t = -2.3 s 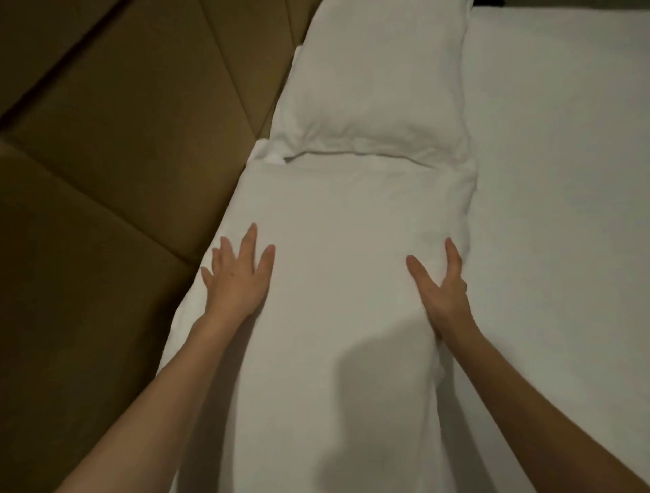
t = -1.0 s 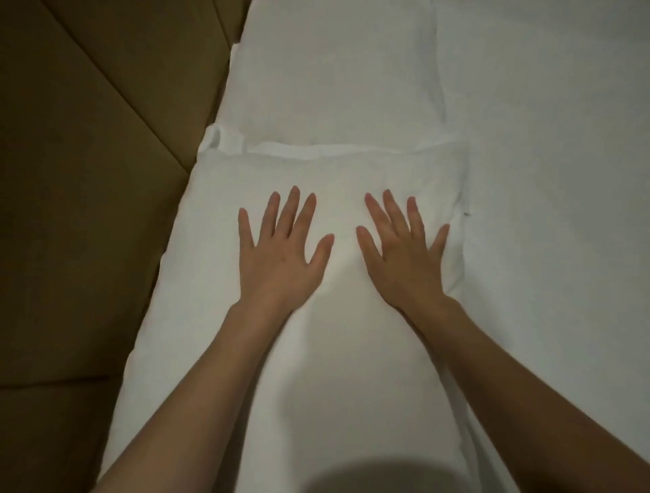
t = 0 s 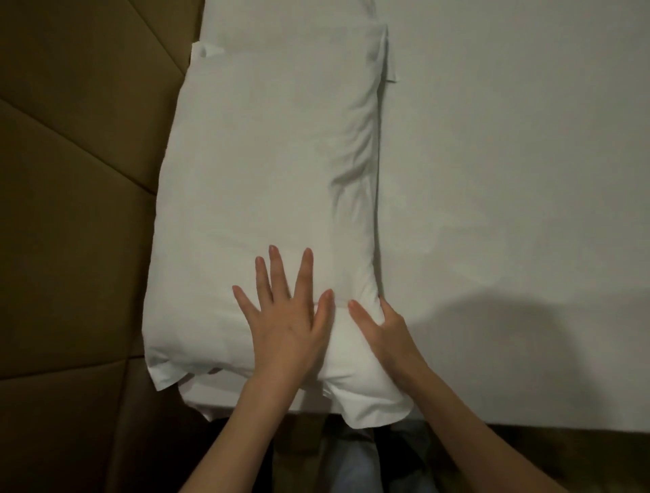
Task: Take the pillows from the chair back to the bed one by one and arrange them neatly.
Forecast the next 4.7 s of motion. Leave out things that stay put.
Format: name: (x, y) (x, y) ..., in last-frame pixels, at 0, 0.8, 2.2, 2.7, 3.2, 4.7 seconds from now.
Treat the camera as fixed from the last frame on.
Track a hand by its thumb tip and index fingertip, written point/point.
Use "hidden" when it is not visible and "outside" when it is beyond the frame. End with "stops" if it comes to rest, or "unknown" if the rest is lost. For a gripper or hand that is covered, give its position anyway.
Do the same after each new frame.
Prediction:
left hand: (326, 291)/(304, 250) (305, 238)/(304, 208) outside outside unknown
right hand: (349, 297)/(358, 292) (402, 258)/(412, 246) outside outside unknown

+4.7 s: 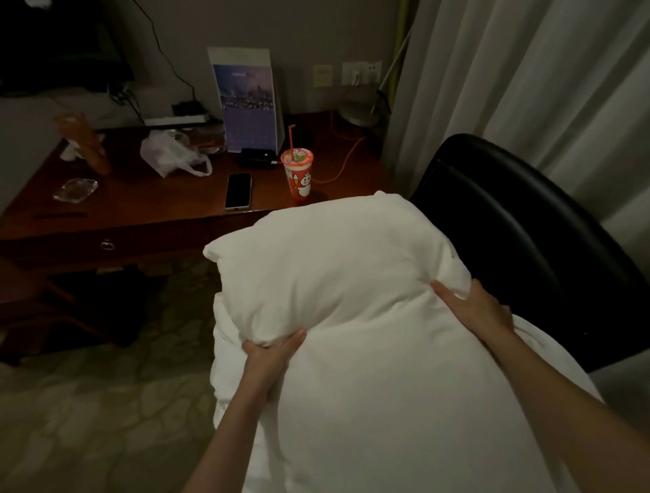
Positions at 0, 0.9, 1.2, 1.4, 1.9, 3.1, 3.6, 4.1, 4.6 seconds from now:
white pillow: (371, 335) outside outside outside hidden hidden hidden hidden hidden
left hand: (303, 330)/(249, 339) outside unknown
right hand: (431, 280)/(468, 276) (447, 405)/(440, 392) outside outside unknown

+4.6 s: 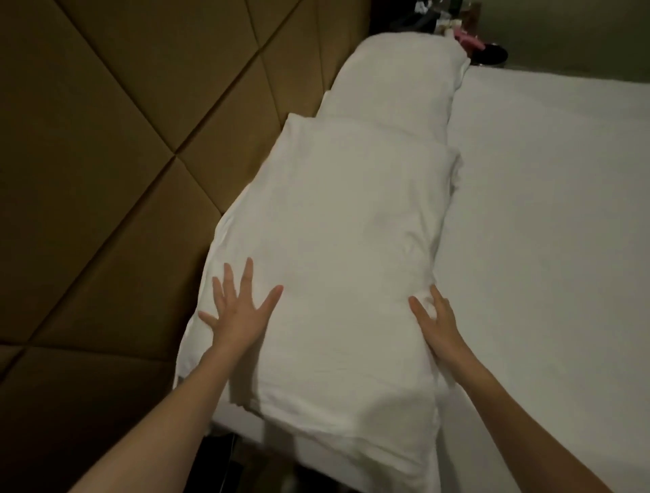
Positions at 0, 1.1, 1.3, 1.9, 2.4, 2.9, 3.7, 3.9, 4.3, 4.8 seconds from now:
white pillow: (330, 269) (311, 296) (324, 277) (334, 133) (353, 259) (342, 279) (298, 291) (311, 282) (338, 220) (338, 238)
left hand: (280, 287)/(248, 258) (239, 300)/(228, 270) (296, 262)/(292, 232) unknown
right hand: (409, 296)/(429, 281) (402, 329)/(437, 326) (403, 279)/(407, 293) (237, 11)/outside (256, 238)/(284, 212) (409, 315)/(458, 341) (350, 321)/(378, 346) (407, 255)/(433, 269) (397, 169)/(413, 147) (418, 212)/(436, 218)

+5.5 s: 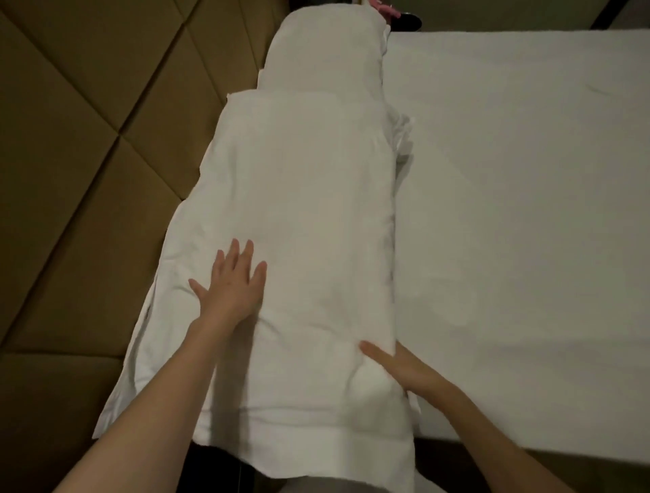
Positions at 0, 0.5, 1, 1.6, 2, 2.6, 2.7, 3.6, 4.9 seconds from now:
white pillow: (284, 274) (292, 238) (292, 238) (292, 238) (292, 238) hidden hidden hidden hidden
left hand: (262, 260)/(249, 239) (303, 225)/(297, 200) (309, 228)/(299, 203) (441, 425)/(438, 391) outside outside outside outside unknown
right hand: (355, 347)/(371, 344) (324, 222)/(326, 196) (436, 284)/(429, 290) outside outside outside outside outside unknown

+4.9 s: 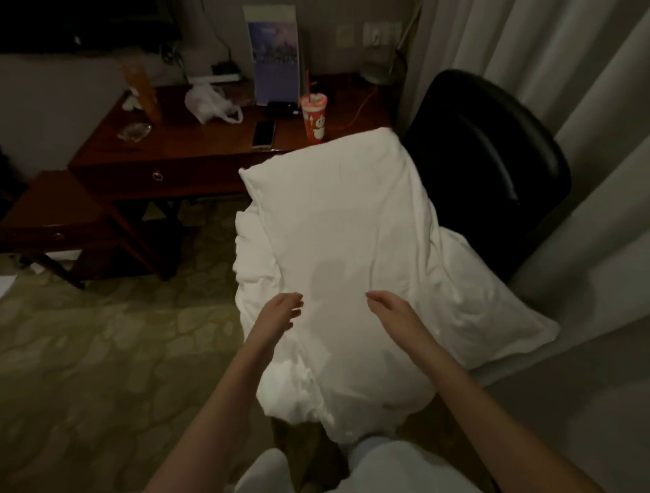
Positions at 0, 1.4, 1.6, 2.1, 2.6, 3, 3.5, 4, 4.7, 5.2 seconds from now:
white pillow: (361, 264) (336, 290) (320, 321) (223, 406) (129, 400) (141, 336) (113, 310) outside outside outside
left hand: (298, 295)/(304, 296) (277, 253)/(260, 268) (249, 306)/(240, 307) (77, 444)/(104, 455) outside/(30, 488) (14, 361)/(43, 384) outside/(17, 343) outside outside outside
right hand: (370, 304)/(365, 296) (399, 250)/(414, 267) (384, 303)/(403, 314) (248, 351)/(282, 349) (116, 317)/(160, 301) (118, 257)/(152, 257) (92, 234)/(126, 237) outside outside outside

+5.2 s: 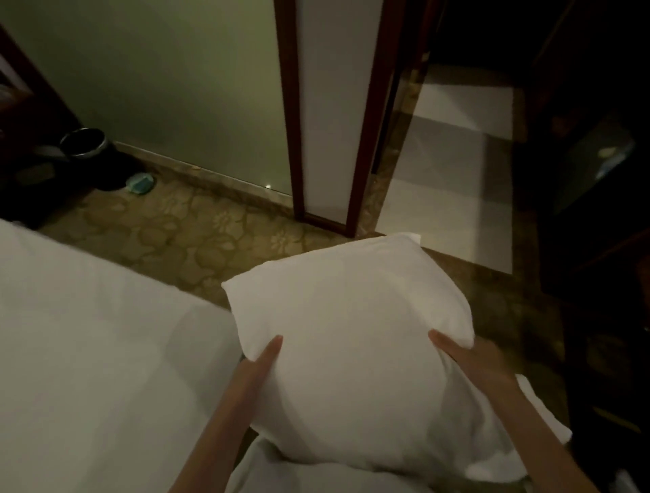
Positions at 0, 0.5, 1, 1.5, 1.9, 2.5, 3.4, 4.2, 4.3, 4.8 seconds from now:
white pillow: (355, 351) (304, 188) (232, 141) (116, 133) (32, 119) outside outside outside outside outside
left hand: (280, 335)/(269, 343) (242, 193)/(236, 228) (190, 170)/(194, 203) (58, 156)/(77, 188) outside outside outside outside outside outside
right hand: (430, 323)/(450, 340) (348, 149)/(365, 164) (243, 91)/(262, 109) (123, 89)/(145, 99) (44, 79)/(69, 88) outside outside outside outside outside

